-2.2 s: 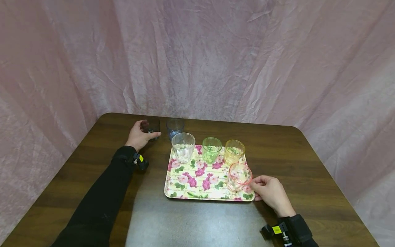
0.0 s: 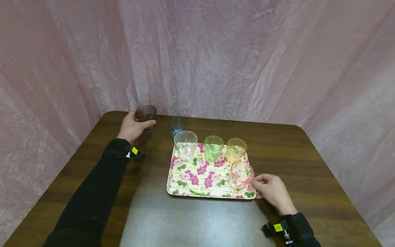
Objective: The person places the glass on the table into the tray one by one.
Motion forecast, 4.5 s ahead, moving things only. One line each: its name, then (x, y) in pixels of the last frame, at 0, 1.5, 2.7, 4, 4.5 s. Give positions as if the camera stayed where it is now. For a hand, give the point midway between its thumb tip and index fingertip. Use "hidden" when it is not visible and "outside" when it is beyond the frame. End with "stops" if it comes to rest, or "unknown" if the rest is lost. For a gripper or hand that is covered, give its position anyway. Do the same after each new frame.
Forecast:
smoky gray glass: (146, 118) (155, 111) (178, 119) (199, 134) (205, 138)
left hand: (148, 116) (157, 109) (180, 120) (199, 135) (205, 139)

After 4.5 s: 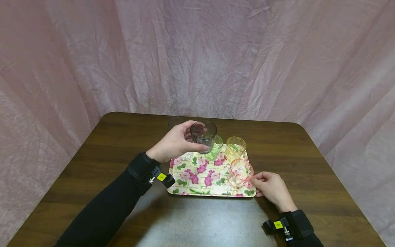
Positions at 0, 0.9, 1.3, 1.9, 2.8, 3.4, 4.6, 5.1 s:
smoky gray glass: (204, 137) (212, 150) (213, 158) (213, 166) (214, 171) stops
left hand: (204, 138) (212, 152) (213, 160) (213, 169) (213, 174) (214, 171) (205, 150) (196, 136)

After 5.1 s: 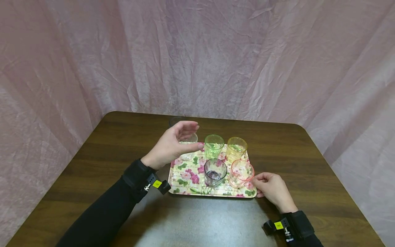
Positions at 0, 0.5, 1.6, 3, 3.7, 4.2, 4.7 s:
left hand: (197, 135) (187, 125) (170, 108) (165, 116) (169, 121) (173, 123) unknown

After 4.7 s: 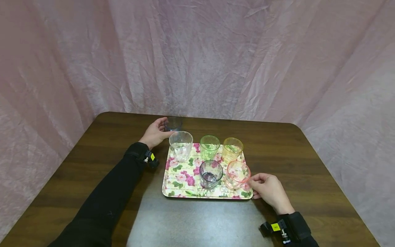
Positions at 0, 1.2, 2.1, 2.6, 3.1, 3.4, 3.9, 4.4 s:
blue tinted glass: hidden (173, 126) (172, 125) (169, 122) (168, 118) (168, 116) (168, 116) (168, 113)

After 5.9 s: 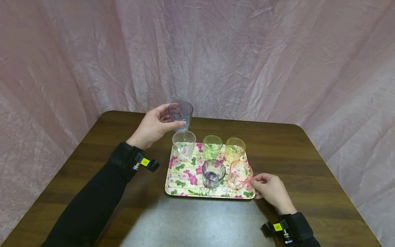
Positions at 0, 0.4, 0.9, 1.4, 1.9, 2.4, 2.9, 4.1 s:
blue tinted glass: (181, 116) (183, 123) (186, 133) (188, 146) (188, 157) (186, 163) (186, 168) (185, 170)
left hand: (179, 115) (182, 120) (184, 132) (185, 146) (185, 156) (183, 161) (183, 166) (181, 168)

